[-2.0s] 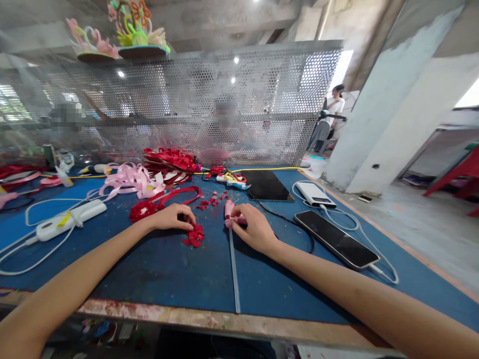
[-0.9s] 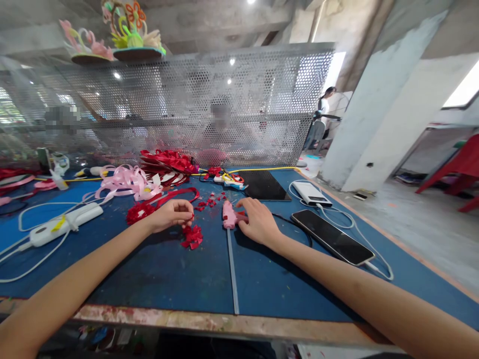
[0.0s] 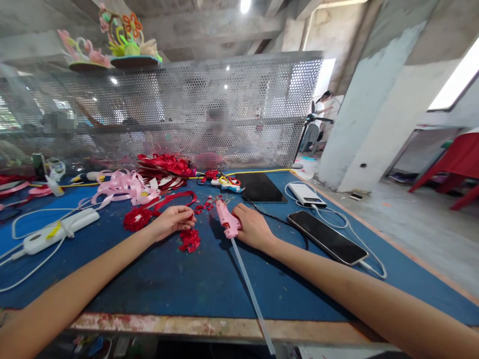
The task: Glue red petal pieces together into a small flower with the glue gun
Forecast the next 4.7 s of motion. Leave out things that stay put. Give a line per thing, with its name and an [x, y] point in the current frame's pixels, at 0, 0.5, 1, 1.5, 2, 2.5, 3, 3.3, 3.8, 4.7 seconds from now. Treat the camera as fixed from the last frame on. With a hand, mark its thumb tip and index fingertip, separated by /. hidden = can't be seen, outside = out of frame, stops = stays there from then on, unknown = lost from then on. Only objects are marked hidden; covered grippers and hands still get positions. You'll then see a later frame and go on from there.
pink hot glue gun: [228, 219] [226, 222] [226, 223] [225, 224] [225, 224] [225, 224] [225, 225] [225, 224] [221, 234] [220, 235]
left hand: [194, 212]/[193, 214] [191, 210]/[192, 210] [192, 208]/[192, 209] [193, 207]/[189, 212] [193, 210]/[192, 212] [194, 214]/[189, 211] [193, 213]/[189, 208] [194, 213]/[186, 205] [197, 216]/[189, 205] [197, 219]/[191, 207]
right hand: [231, 227]/[234, 221] [229, 229]/[231, 222] [228, 231]/[230, 223] [229, 231]/[230, 223] [229, 231]/[230, 223] [228, 231]/[229, 223] [229, 230]/[229, 223] [229, 229]/[227, 224] [227, 234]/[226, 236] [226, 235]/[226, 236]

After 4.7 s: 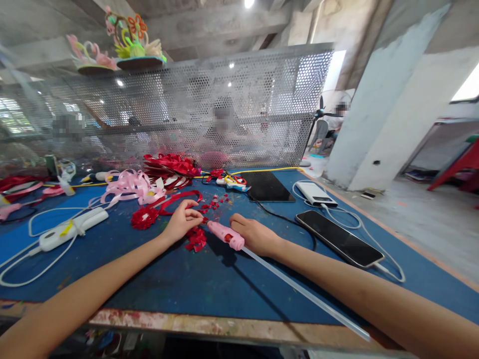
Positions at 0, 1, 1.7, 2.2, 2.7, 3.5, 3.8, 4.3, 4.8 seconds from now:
pink hot glue gun: [227, 235] [234, 221] [227, 215] stops
small red ribbon petal: [205, 220] [205, 219] [219, 227] [219, 229] stops
left hand: [203, 219]/[197, 207] [204, 218]/[197, 206] [218, 225]/[204, 214] [218, 227]/[204, 216] [217, 228]/[205, 217] [215, 231]/[208, 220] [212, 227]/[206, 218] [214, 232]/[205, 218] [217, 231]/[219, 232]
right hand: [233, 236]/[233, 237] [240, 227]/[239, 222] [223, 226]/[223, 230] [225, 226]/[222, 230] [224, 229]/[222, 231] [225, 228]/[224, 230] [227, 228]/[225, 231] [226, 229]/[225, 234] [224, 231]/[223, 235]

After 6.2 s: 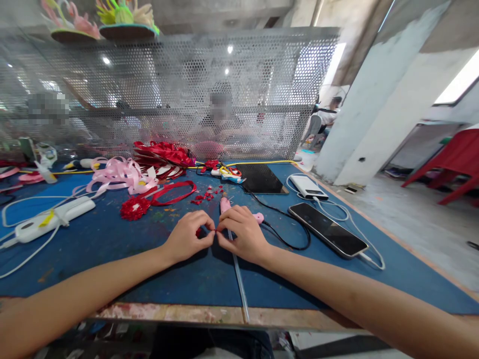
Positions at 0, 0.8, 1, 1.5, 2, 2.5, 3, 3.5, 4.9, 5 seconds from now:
left hand: [212, 231]/[212, 232] [211, 232]/[214, 224] [212, 233]/[219, 232] [189, 200]/[191, 198] [191, 195]/[188, 197] [209, 221]/[208, 221] [192, 203]/[195, 205] [217, 240]/[222, 206] [190, 192]/[191, 187] [195, 198]/[196, 190]
right hand: [218, 229]/[219, 232] [218, 229]/[222, 230] [219, 229]/[223, 230] [226, 221]/[226, 223] [224, 222]/[222, 218] [214, 230]/[209, 223] [218, 284]/[220, 284] [226, 232]/[221, 239] [230, 213]/[226, 219] [230, 213]/[226, 219]

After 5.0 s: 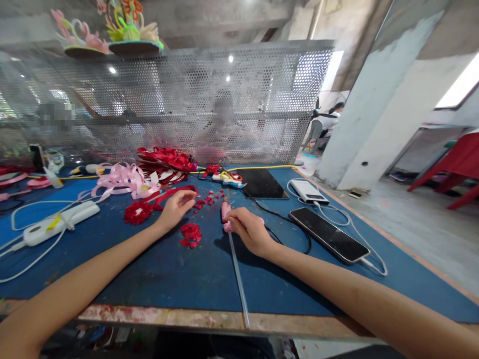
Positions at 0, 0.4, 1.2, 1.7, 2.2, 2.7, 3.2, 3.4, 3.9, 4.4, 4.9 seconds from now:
pink hot glue gun: [227, 214] [227, 214] [235, 209] [227, 233] [221, 230] [221, 234] [220, 235] [218, 235] [220, 228] [226, 221] [225, 221]
left hand: [196, 202]/[197, 195] [229, 264]/[236, 233] [195, 201]/[194, 213] [216, 229]/[215, 228] [209, 229]/[210, 221] [212, 224]/[213, 219] [214, 221]/[213, 222] [212, 217]/[210, 220] [178, 193]/[179, 202] [187, 198]/[185, 207] [180, 192]/[182, 194]
right hand: [230, 217]/[227, 223] [212, 251]/[208, 250] [243, 219]/[240, 212] [237, 230]/[230, 224] [235, 222]/[228, 219] [233, 225]/[227, 225] [232, 228]/[230, 228] [231, 226]/[228, 226] [235, 223]/[230, 222] [240, 221]/[232, 214] [239, 221]/[230, 216]

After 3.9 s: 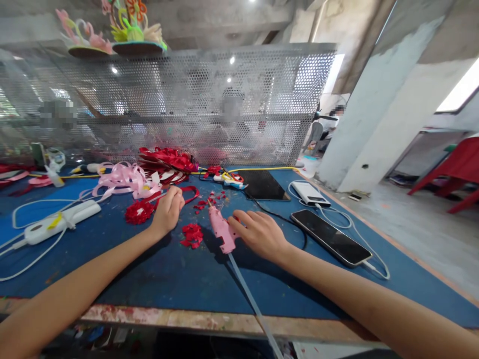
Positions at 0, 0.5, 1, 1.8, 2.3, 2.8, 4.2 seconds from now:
pink hot glue gun: [222, 229] [227, 223] [227, 222] [235, 213] stops
left hand: [180, 193]/[181, 202] [189, 198]/[186, 207] [182, 193]/[183, 195] [197, 205]/[194, 209] [219, 235]/[207, 237] [220, 238]/[207, 237] [213, 237]/[201, 233]
right hand: [236, 224]/[231, 223] [242, 222]/[233, 215] [240, 223]/[232, 217] [244, 219]/[240, 208] [218, 237]/[215, 240] [217, 237]/[221, 247] [219, 241]/[218, 245]

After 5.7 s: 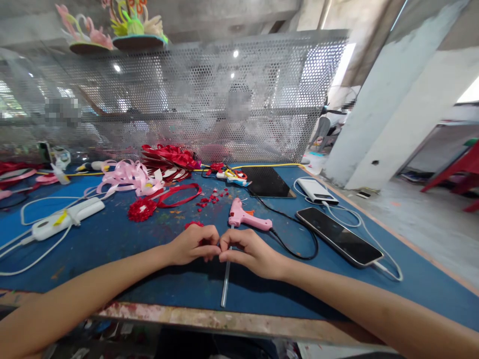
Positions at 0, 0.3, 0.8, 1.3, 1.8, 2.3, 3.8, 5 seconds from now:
left hand: [223, 250]/[214, 251] [224, 252]/[213, 250] [224, 251]/[214, 250] [222, 240]/[212, 241] [221, 237]/[212, 242] [225, 242]/[213, 244] [198, 209]/[188, 220] [198, 216]/[192, 218]
right hand: [219, 255]/[225, 257] [219, 256]/[225, 258] [220, 255]/[228, 258] [221, 247]/[226, 247] [220, 242]/[224, 246] [221, 246]/[225, 249] [263, 192]/[270, 195] [245, 221]/[245, 216]

